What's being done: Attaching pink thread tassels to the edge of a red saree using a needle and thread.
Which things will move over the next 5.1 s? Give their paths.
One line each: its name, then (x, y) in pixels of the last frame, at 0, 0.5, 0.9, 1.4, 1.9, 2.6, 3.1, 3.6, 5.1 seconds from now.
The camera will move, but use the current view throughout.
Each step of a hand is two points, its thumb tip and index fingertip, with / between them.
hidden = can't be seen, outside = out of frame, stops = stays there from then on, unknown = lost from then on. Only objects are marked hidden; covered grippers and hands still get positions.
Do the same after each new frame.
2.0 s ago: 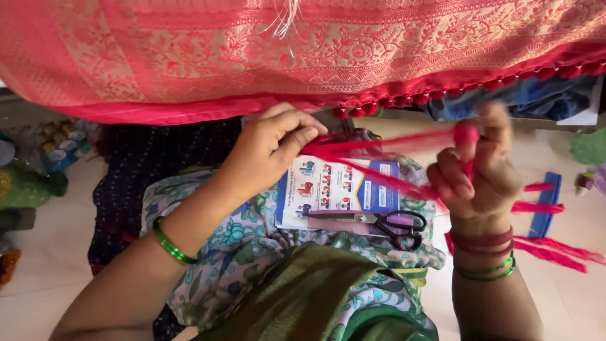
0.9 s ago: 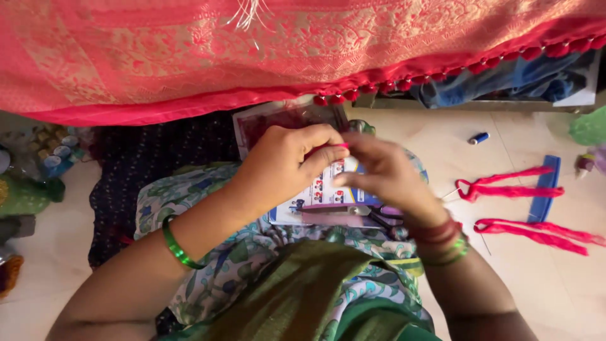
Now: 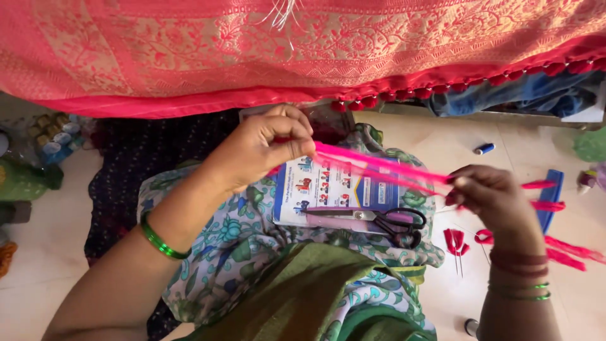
long pink thread bundle: (374, 162) (335, 199) (315, 176) (298, 162) (266, 163) (229, 160) (268, 152) (292, 171) (312, 210)
left hand: (312, 151)/(310, 153) (333, 194)/(333, 195) (273, 182)/(276, 192) (275, 159)/(280, 169) (246, 137)/(252, 147) (109, 133)/(125, 146) (57, 151)/(71, 161) (113, 157)/(115, 162) (134, 223)/(146, 226)
right hand: (465, 177)/(456, 177) (349, 207)/(347, 197) (391, 163)/(389, 167) (389, 136)/(390, 136) (423, 142)/(418, 135) (351, 156)/(347, 161) unknown

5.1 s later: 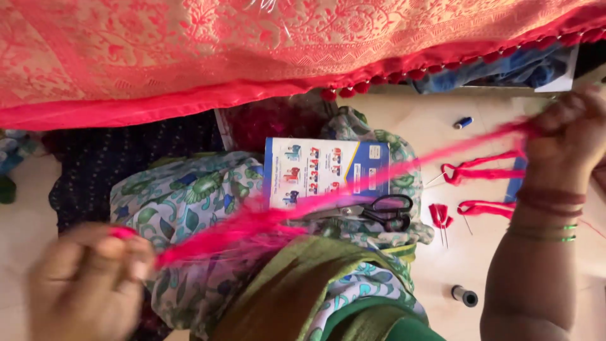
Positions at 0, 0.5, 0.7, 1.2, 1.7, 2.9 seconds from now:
long pink thread bundle: (303, 208) (326, 190) (292, 171) (246, 185) (243, 192) (254, 147)
left hand: (106, 246)/(121, 247) (295, 206)/(297, 216) (227, 188)/(224, 188) (225, 188)/(219, 192) (236, 189)/(230, 191) (247, 155)/(248, 159)
right hand: (588, 99)/(583, 110) (401, 159)/(381, 151) (427, 104)/(423, 111) (363, 108)/(364, 105) (337, 119)/(329, 117) (257, 154)/(244, 129)

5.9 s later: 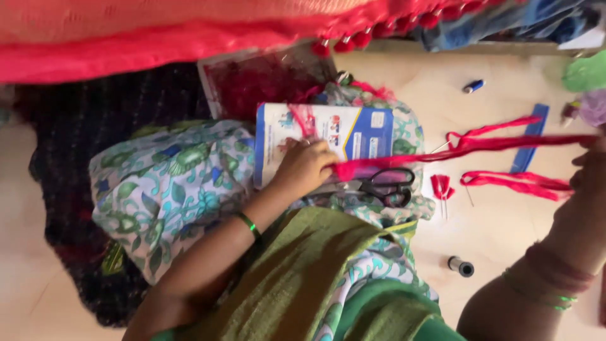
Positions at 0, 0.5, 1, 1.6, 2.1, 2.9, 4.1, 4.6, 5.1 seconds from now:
long pink thread bundle: (436, 154) (410, 162) (392, 144) (346, 144) (375, 133) (357, 130) (382, 135) (458, 152) (497, 178)
left hand: (335, 174)/(335, 155) (283, 143)/(295, 143) (261, 145)/(256, 133) (190, 164)/(181, 155) (213, 170)/(209, 162) (201, 154)/(203, 134) (227, 153)/(218, 151) (290, 131)/(292, 126) (324, 193)/(346, 107)

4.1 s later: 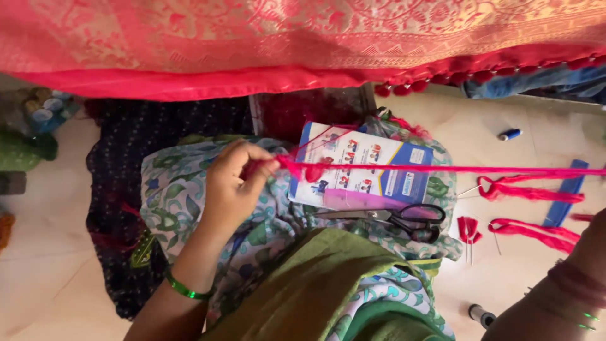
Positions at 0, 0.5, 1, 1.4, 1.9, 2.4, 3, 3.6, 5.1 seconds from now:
long pink thread bundle: (426, 169) (497, 196) (536, 229) (468, 210) (391, 216) (347, 199) (412, 198) (415, 192) (427, 208)
pink comb: (365, 201) (365, 201) (365, 201) (365, 201) (365, 201) (365, 201) (365, 201) (420, 230) (516, 219)
left hand: (278, 164)/(271, 162) (332, 153)/(335, 149) (371, 213)/(397, 138) (426, 265)/(446, 209) (348, 165)/(351, 185) (227, 170)/(232, 177) (406, 194)/(411, 185) (414, 192)/(411, 195) (414, 211)/(413, 211)

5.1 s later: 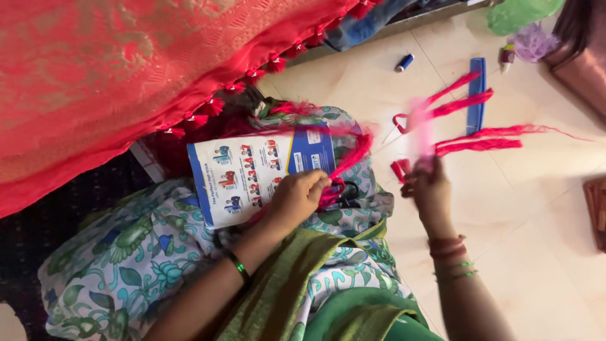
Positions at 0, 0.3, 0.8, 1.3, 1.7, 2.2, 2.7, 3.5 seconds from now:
long pink thread bundle: (336, 172) (331, 179) (329, 183) (325, 186) (319, 187) (298, 167) (281, 166) (269, 169)
pink comb: (423, 140) (382, 157) (410, 147) (417, 146) (417, 159) (377, 165) stops
black-handled scissors: (343, 195) (343, 195) (343, 195) (343, 195) (343, 195) (333, 199) (381, 204) (339, 201)
left hand: (326, 182)/(326, 182) (322, 185)/(321, 186) (317, 195)/(318, 192) (308, 199)/(310, 196) (308, 198)/(305, 198) (278, 171)/(276, 172) (257, 168)/(252, 169) (263, 170)/(260, 170)
right hand: (408, 175)/(409, 166) (404, 179)/(404, 173) (417, 169)/(419, 174) (411, 174)/(411, 170) (414, 174)/(409, 178) (343, 228)/(326, 211) (403, 240)/(400, 227) (360, 231)/(345, 234)

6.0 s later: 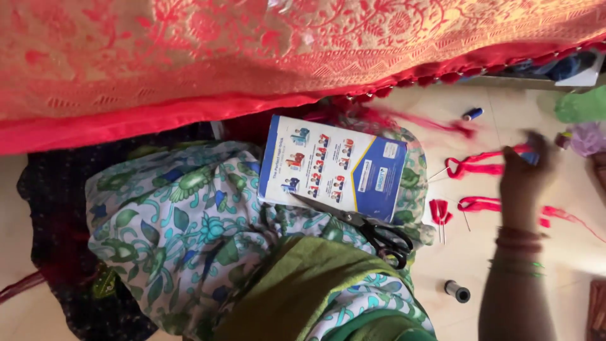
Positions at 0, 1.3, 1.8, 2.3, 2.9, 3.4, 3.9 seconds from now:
long pink thread bundle: hidden (392, 191) (427, 190) (400, 202) stops
pink comb: (444, 209) (444, 209) (461, 187) (440, 208) (433, 205) (480, 194) (452, 221)
right hand: (504, 150)/(513, 138) (450, 192)/(459, 186) (456, 204)/(461, 195) (452, 219)/(454, 210) (460, 216)/(462, 211) (469, 214)/(473, 203) (456, 212)/(449, 205)

